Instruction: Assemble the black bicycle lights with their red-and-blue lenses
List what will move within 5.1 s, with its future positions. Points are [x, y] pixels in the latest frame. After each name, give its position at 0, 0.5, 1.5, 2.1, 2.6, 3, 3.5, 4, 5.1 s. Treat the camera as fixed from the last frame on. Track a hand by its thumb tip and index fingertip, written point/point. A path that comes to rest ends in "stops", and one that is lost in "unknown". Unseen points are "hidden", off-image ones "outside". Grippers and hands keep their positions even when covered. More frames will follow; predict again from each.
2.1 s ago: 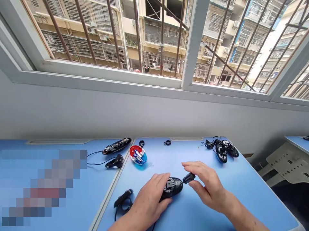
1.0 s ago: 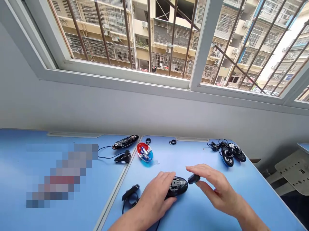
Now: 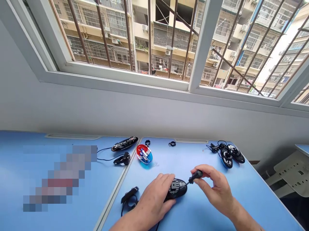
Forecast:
black-handled screwdriver: [194, 178] [206, 180] [208, 175] [206, 173] [204, 173] [205, 174] [194, 176] [193, 178] [192, 178]
left hand: [168, 200]/[177, 183] [168, 196]/[177, 179] [168, 202]/[175, 174] [173, 209]/[177, 170] [168, 188]/[171, 165] [171, 205]/[181, 181] [171, 204]/[179, 190] [169, 205]/[177, 192] [168, 203]/[174, 195]
right hand: [198, 178]/[195, 171] [201, 169]/[199, 167] [203, 171]/[202, 169] [202, 170]/[202, 170] [203, 171]/[201, 171] [200, 166]/[197, 165] [201, 176]/[199, 168] [199, 178]/[197, 170] [194, 178]/[193, 171]

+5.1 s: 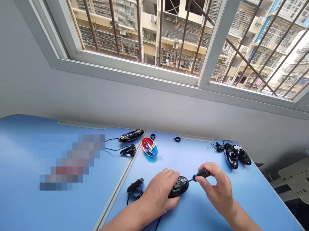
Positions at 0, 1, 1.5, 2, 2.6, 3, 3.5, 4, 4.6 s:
left hand: [171, 196]/[178, 189] [175, 203]/[177, 190] [176, 202]/[177, 189] [177, 204]/[176, 191] [172, 199]/[178, 187] [171, 198]/[178, 188] [171, 195]/[180, 185] stops
right hand: [201, 176]/[201, 168] [204, 182]/[198, 170] [202, 182]/[203, 173] [203, 182]/[197, 167] [201, 179]/[201, 176] [208, 180]/[199, 164] [201, 178]/[199, 175] [207, 176]/[199, 164] [202, 175]/[201, 174]

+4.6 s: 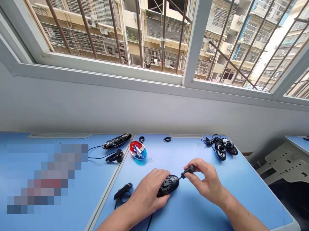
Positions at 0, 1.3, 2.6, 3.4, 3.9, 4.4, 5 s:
black-handled screwdriver: [186, 173] [186, 173] [191, 166] [186, 174] [187, 172] [185, 173] [184, 171]
left hand: [161, 194]/[170, 184] [154, 189]/[159, 172] [160, 199]/[172, 174] [162, 198]/[176, 175] stops
right hand: [187, 172]/[187, 171] [189, 171]/[186, 166] [195, 165]/[193, 158] [191, 175]/[186, 167] [187, 168]/[189, 166] [196, 174]/[185, 160] [194, 171]/[185, 161]

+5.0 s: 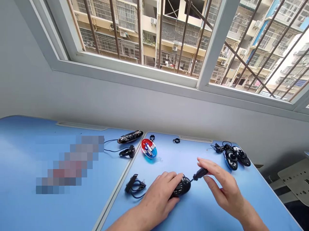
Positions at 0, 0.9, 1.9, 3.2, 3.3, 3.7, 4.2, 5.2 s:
black-handled screwdriver: [198, 175] [200, 177] [200, 177] [200, 180] [200, 180] [209, 168] [213, 186] [208, 183]
left hand: [172, 199]/[186, 180] [171, 198]/[186, 181] [172, 198]/[187, 177] [172, 197]/[188, 179] [171, 198]/[188, 179] [172, 197]/[184, 175] [170, 193]/[180, 172] [173, 199]/[179, 180]
right hand: [207, 177]/[201, 165] [211, 178]/[204, 170] [210, 178]/[204, 169] [205, 181]/[203, 177] [203, 180]/[204, 176] [216, 160]/[214, 159] [203, 167]/[201, 168] [175, 145]/[174, 139]

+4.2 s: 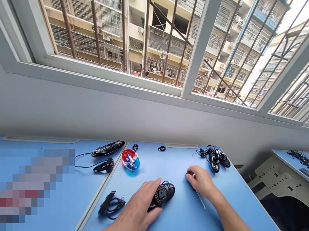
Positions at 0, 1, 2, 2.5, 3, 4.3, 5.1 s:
black ring clamp: [162, 148] [162, 148] [166, 162] [165, 161] [166, 160] [166, 159] [167, 182]
left hand: [154, 207]/[164, 183] [157, 213]/[164, 192] [157, 211]/[165, 189] [158, 212]/[164, 191] [157, 212]/[164, 193] [156, 211]/[164, 192] [159, 205]/[165, 193]
right hand: [188, 174]/[186, 176] [161, 153]/[160, 147] [169, 164]/[162, 162] [169, 162]/[163, 160] [171, 164]/[169, 165] [163, 161]/[163, 157] [165, 186]/[168, 183]

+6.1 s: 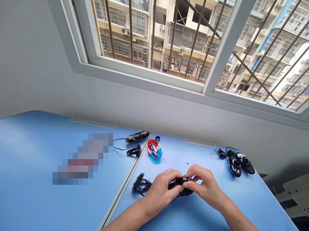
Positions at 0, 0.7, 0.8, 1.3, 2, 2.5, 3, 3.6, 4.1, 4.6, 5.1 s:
small black screw: [187, 164] [187, 164] [187, 164] [187, 164] [187, 164] [187, 164] [187, 164] [191, 165] [184, 184] hidden hidden
right hand: [183, 183]/[185, 184] [187, 180]/[184, 184] [187, 181]/[184, 183] [187, 182]/[185, 185] [185, 184]/[184, 187] [184, 184]/[184, 188] [193, 160]/[189, 162] [193, 162]/[191, 166] [191, 186]/[185, 186] [191, 183]/[181, 183] [190, 184]/[183, 184]

